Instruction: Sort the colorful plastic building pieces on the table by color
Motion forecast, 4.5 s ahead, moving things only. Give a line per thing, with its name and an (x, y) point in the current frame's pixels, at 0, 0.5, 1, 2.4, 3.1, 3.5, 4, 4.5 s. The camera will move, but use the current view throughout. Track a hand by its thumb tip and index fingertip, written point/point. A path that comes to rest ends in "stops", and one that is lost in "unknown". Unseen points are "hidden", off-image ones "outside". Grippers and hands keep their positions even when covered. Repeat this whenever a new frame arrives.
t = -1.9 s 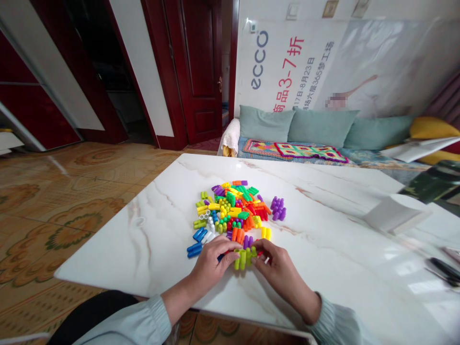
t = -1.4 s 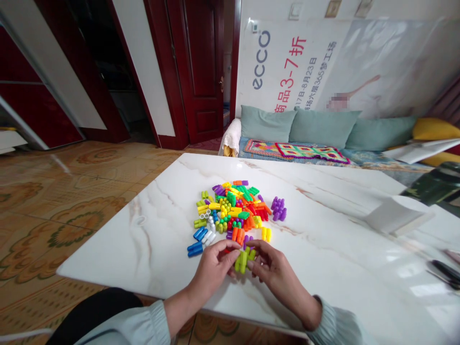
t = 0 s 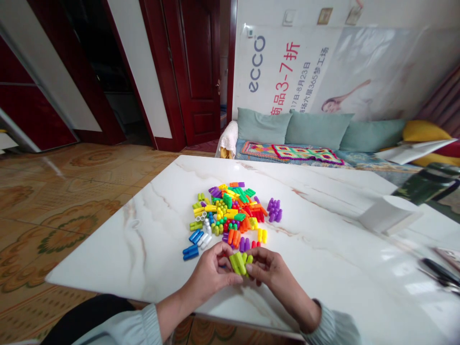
lime green building piece: (247, 263) (290, 214) (285, 205) stops
lime green building piece: (237, 264) (239, 258) (241, 259) (278, 239) (294, 210) (290, 211) stops
left hand: (244, 279)/(232, 259) (237, 266)/(228, 265) (238, 266)/(229, 266) (268, 265)/(264, 259) (269, 273)/(273, 276) (269, 274)/(274, 277) (268, 273)/(273, 275) (225, 240)/(229, 234)
right hand: (244, 265)/(244, 259) (290, 217)/(289, 213) (287, 206)/(285, 202) (276, 236)/(271, 231) (291, 213)/(288, 208) (289, 215)/(288, 213) (290, 213)/(290, 211) (264, 249)/(260, 252)

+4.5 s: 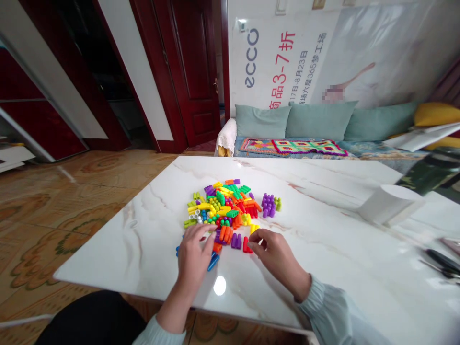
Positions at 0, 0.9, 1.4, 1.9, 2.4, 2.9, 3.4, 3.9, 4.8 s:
lime green building piece: hidden (232, 244) (241, 252) (247, 268) (229, 261) (231, 266) (239, 271) (263, 230) (283, 210)
left hand: (214, 236)/(218, 230) (229, 247)/(226, 247) (237, 253)/(237, 248) (242, 263)/(250, 252) (242, 264)/(240, 255) (235, 271)/(236, 244) (233, 274)/(245, 266) (239, 268)/(244, 264) (236, 268)/(242, 269)
right hand: (253, 244)/(249, 247) (239, 252)/(240, 237) (239, 263)/(237, 247) (252, 263)/(251, 257) (237, 264)/(236, 254) (242, 274)/(229, 268) (242, 276)/(236, 272) (269, 233)/(266, 231) (287, 212)/(286, 211)

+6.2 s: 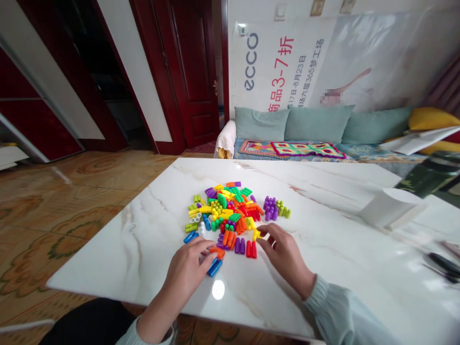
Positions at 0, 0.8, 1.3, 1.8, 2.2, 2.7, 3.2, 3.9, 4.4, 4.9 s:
purple building piece: (240, 245) (233, 255) (235, 260) (270, 225) (273, 220) (269, 218) stops
orange building piece: (229, 240) (229, 240) (229, 240) (229, 240) (229, 240) (229, 240) (229, 240) (229, 240) (228, 244) (233, 256)
left hand: (214, 253)/(217, 247) (218, 255)/(224, 248) (231, 267)/(228, 243) (231, 268)/(233, 248) (231, 269)/(234, 248) (229, 267)/(233, 248) (220, 256)/(230, 246) (221, 260)/(228, 251) (222, 252)/(226, 240) (227, 259)/(235, 247)
right hand: (263, 236)/(259, 231) (238, 259)/(234, 253) (244, 266)/(238, 264) (272, 231)/(267, 224) (279, 225)/(278, 219) (277, 223)/(276, 219) (252, 236)/(246, 229) (240, 253)/(233, 240) (249, 238)/(242, 232) (238, 260)/(233, 254)

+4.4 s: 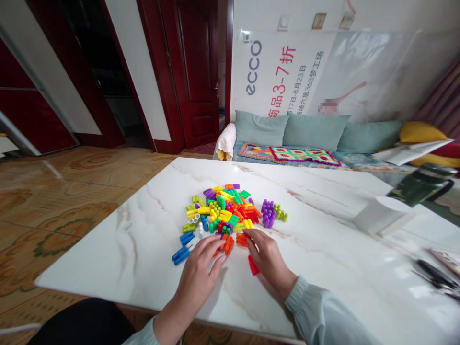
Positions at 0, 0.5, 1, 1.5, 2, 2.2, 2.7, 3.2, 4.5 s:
orange building piece: (226, 245) (231, 258) (269, 224) (284, 225) (282, 221) stops
orange building piece: hidden (228, 243) (228, 243) (228, 243) (228, 243) (228, 243) (229, 246) (232, 258) (239, 258)
left hand: (221, 253)/(225, 242) (226, 261)/(234, 249) (228, 263)/(235, 246) (227, 264)/(237, 253) (226, 264)/(236, 260) (225, 264)/(236, 260) (223, 251)/(232, 239) (220, 254)/(236, 250) (238, 267)/(239, 267)
right hand: (248, 240)/(241, 234) (237, 262)/(232, 255) (276, 228)/(276, 221) (292, 229)/(289, 223) (287, 224)/(287, 220) (288, 223)/(289, 219) (251, 252)/(244, 248) (241, 265)/(234, 250) (237, 266)/(236, 254)

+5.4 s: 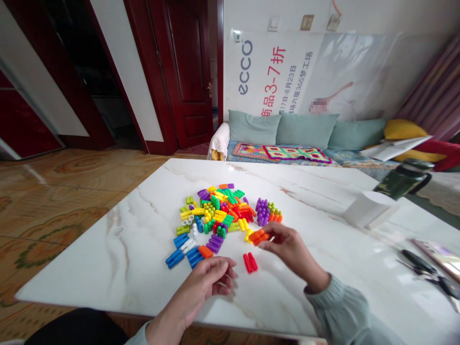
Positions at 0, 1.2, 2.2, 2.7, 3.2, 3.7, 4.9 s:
orange building piece: (259, 237) (275, 226) stops
yellow building piece: (249, 237) (249, 237) (229, 238) (224, 241) (226, 242) (227, 242) (236, 252)
red building piece: (250, 263) (250, 263) (229, 252) (223, 255) (223, 255) (223, 255) hidden
left hand: (230, 261)/(234, 267) (228, 261)/(232, 266) (225, 281)/(232, 278) (209, 230)/(213, 212) (211, 231)/(224, 228) (217, 224)/(217, 220) (232, 252)/(236, 245)
right hand: (259, 244)/(261, 240) (276, 228)/(281, 227) (239, 263)/(232, 240) (238, 265)/(227, 252) (239, 263)/(230, 255) (240, 263)/(231, 254) (236, 261)/(240, 250)

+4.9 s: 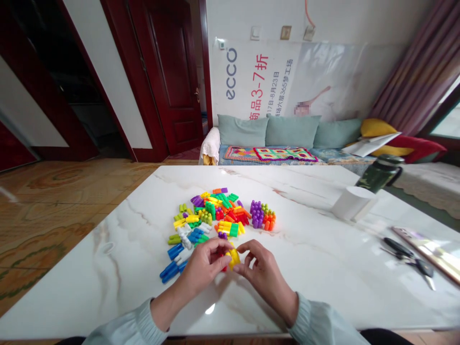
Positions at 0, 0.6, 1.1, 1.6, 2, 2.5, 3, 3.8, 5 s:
yellow building piece: (233, 258) (236, 264) (240, 263) (247, 258) (263, 250) (262, 250) (262, 250) (262, 250) (261, 229)
left hand: (229, 258)/(233, 251) (237, 270)/(240, 268) (237, 271)/(244, 267) (237, 275)/(244, 269) (236, 274)/(243, 271) (235, 270)/(241, 269) (234, 270)/(240, 269) (234, 272)/(241, 272) (232, 282)/(243, 280)
right hand: (234, 267)/(237, 255) (241, 276)/(232, 259) (243, 272)/(232, 254) (252, 271)/(245, 253) (262, 251)/(264, 241) (269, 231)/(265, 227) (273, 227)/(268, 222) (274, 221)/(270, 217) (266, 230)/(264, 225)

